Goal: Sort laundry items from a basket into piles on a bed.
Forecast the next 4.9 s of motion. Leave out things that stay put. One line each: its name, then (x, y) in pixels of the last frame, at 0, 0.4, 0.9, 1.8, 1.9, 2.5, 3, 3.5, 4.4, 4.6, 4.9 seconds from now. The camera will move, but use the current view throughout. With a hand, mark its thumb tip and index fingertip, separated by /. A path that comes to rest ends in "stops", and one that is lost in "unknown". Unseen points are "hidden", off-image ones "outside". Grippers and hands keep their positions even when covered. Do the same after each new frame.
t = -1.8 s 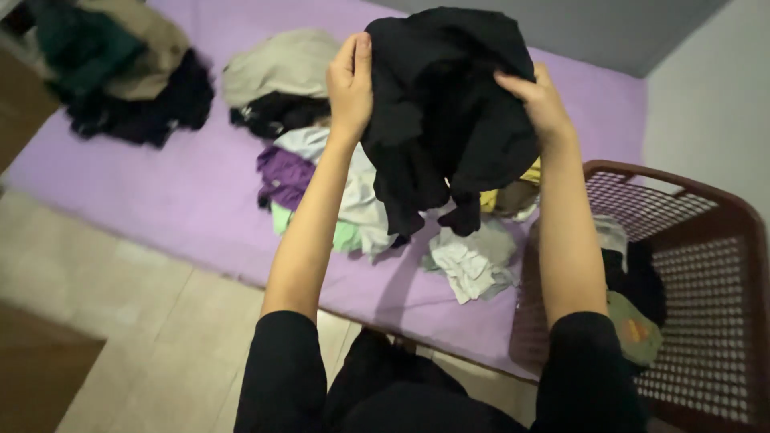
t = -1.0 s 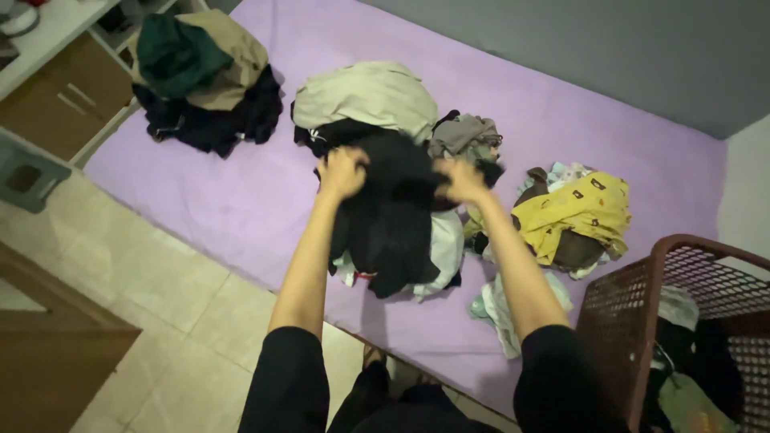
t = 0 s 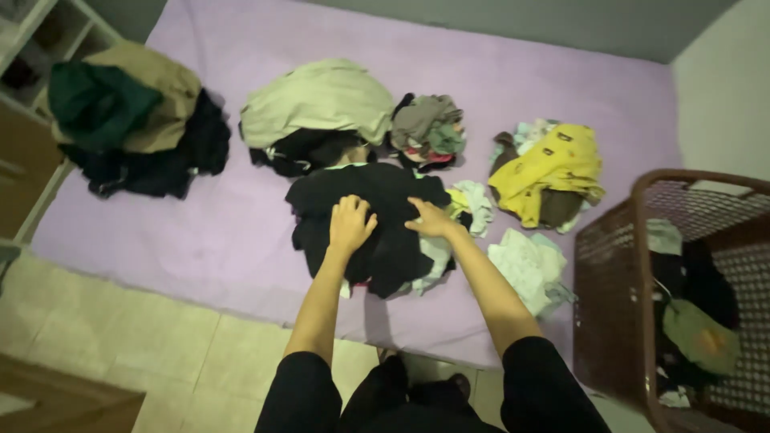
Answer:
small olive green garment with orange print: (700, 338) (700, 338) (700, 338) (700, 338) (690, 312) (666, 314) outside (639, 231) (531, 278) (525, 298) (525, 298)
left hand: (376, 216)/(368, 207) (512, 202)/(508, 182) (696, 266)/(705, 248) (705, 339)/(728, 317) (700, 341)/(726, 317) (720, 310)/(719, 305) outside (656, 206)/(669, 189) (542, 277)/(533, 260) (601, 243)/(594, 234) (708, 255)/(702, 242)
right hand: (404, 227)/(405, 198) (538, 216)/(549, 189) (711, 287)/(733, 271) (702, 348)/(724, 335) (693, 353)/(722, 331) (682, 307)/(691, 306) outside (707, 223)/(709, 206) (564, 281)/(564, 273) (608, 244)/(606, 237) (709, 258)/(709, 251)

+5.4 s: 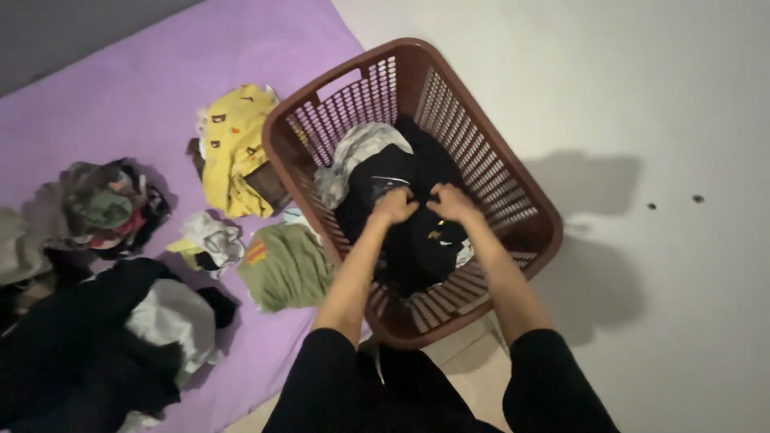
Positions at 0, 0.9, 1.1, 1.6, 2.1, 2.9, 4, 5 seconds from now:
black shirt with gold print: (423, 241) (427, 236) (422, 225) (363, 244) (57, 337) outside outside (89, 372)
left hand: (419, 204)/(413, 196) (415, 186)/(414, 187) (400, 167)/(398, 174) (276, 185)/(270, 157) outside outside outside (70, 386)/(27, 380)
right hand: (427, 204)/(432, 191) (428, 204)/(426, 183) (434, 183)/(433, 165) (368, 186)/(385, 152) (207, 256)/(203, 229) outside (56, 407)/(79, 380) (94, 397)/(79, 357)

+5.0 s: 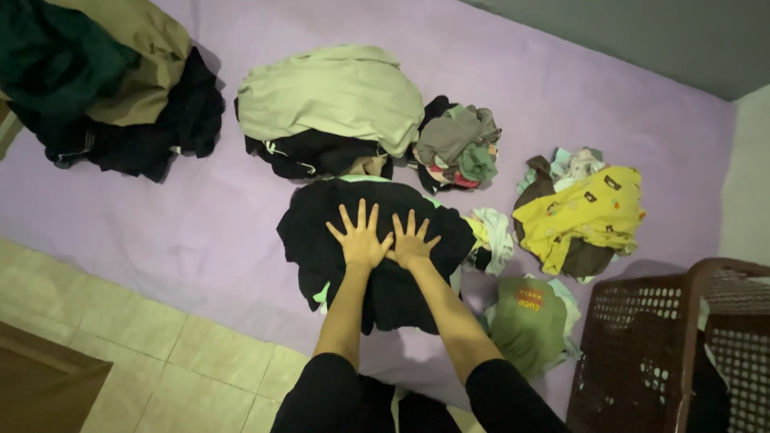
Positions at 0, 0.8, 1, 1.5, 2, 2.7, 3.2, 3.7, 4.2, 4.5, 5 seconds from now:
black T-shirt with white graphic: (712, 391) (712, 391) (712, 391) (712, 391) (712, 391) (674, 382) (663, 384) outside outside outside outside
left hand: (393, 236)/(375, 203) (496, 257)/(489, 230) (581, 282)/(579, 252) (739, 413)/(744, 383) outside (719, 355)/(720, 334) (700, 360)/(699, 338) outside outside outside outside
right hand: (381, 252)/(394, 213) (490, 261)/(510, 235) (578, 293)/(606, 271) (724, 417)/(758, 406) outside (721, 382)/(735, 380) (715, 381)/(721, 381) outside outside outside outside

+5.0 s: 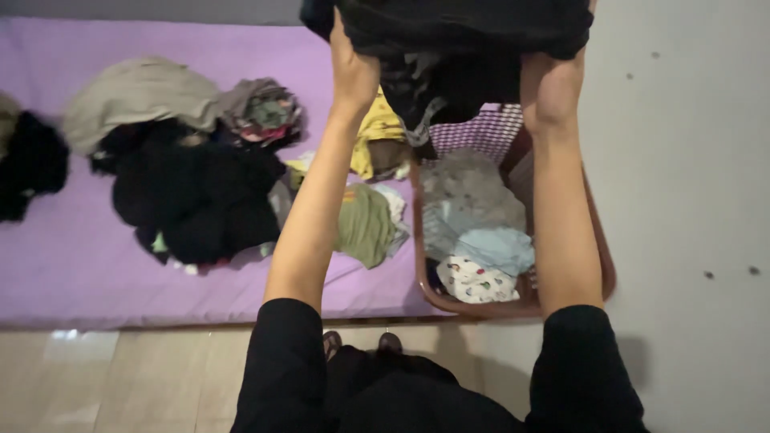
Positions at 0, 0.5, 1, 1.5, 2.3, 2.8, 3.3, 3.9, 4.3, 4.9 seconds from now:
black T-shirt with white graphic: (451, 54) (150, 139) (17, 179) (150, 209) (155, 213) (180, 227) stops
left hand: (371, 20)/outside (53, 78)/(48, 51) outside (122, 234)/(123, 233) (129, 169)/(120, 159) (151, 191)/(140, 196) (164, 186)/(160, 191) (176, 175)/(172, 168) (226, 170)/(222, 150) (359, 212)/(361, 190)
right hand: (573, 26)/outside (276, 28)/(253, 2) (114, 70)/(101, 55) (207, 208)/(199, 195) (180, 190)/(188, 173) (185, 190)/(201, 181) (187, 186)/(207, 181) (214, 181)/(231, 174) (249, 177)/(264, 164) (378, 222)/(394, 210)

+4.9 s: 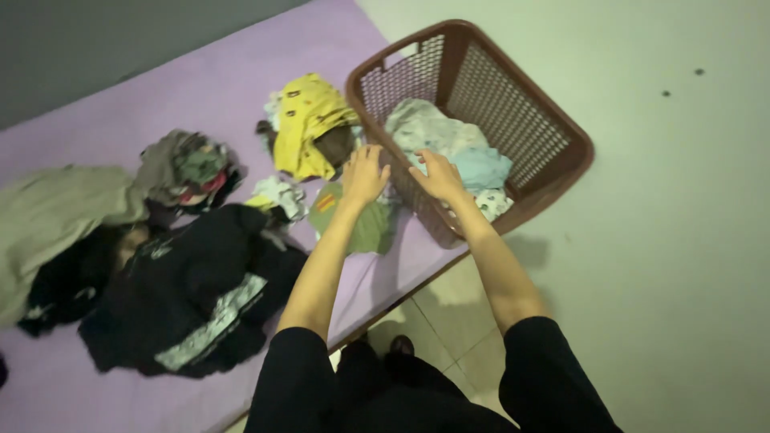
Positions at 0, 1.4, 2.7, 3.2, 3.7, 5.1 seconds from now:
light blue shirt: (481, 168) (463, 159) (483, 133) (446, 99) (309, 44) (182, 242)
left hand: (388, 168)/(379, 147) (445, 172)/(443, 171) (473, 114)/(455, 85) (409, 57)/(417, 27) outside outside
right hand: (411, 169)/(416, 151) (467, 190)/(471, 168) (478, 118)/(473, 105) (474, 76)/(468, 65) unknown

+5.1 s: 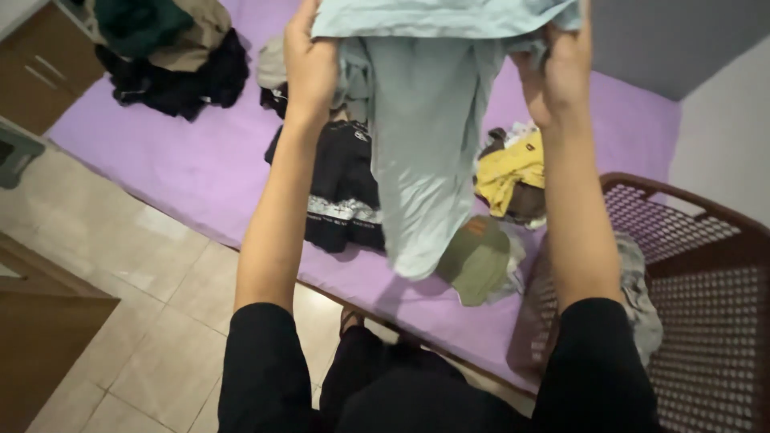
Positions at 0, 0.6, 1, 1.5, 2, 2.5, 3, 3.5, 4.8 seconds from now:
light blue shirt: (433, 108) (344, 118) (345, 146) (352, 146) stops
left hand: (341, 18)/outside (283, 81)/(290, 61) (335, 123)/(327, 123) (349, 146)/(344, 121) (391, 132)/(386, 105) (551, 195)/(558, 173) (619, 255)/(628, 241) (622, 260)/(626, 248) (665, 253)/(655, 252)
right hand: (549, 11)/outside (383, 80)/(380, 72) (351, 135)/(366, 117) (347, 162)/(358, 128) (405, 140)/(416, 129) (572, 206)/(587, 199) (629, 279)/(643, 277) (636, 286)/(646, 287) (687, 269)/(683, 273)

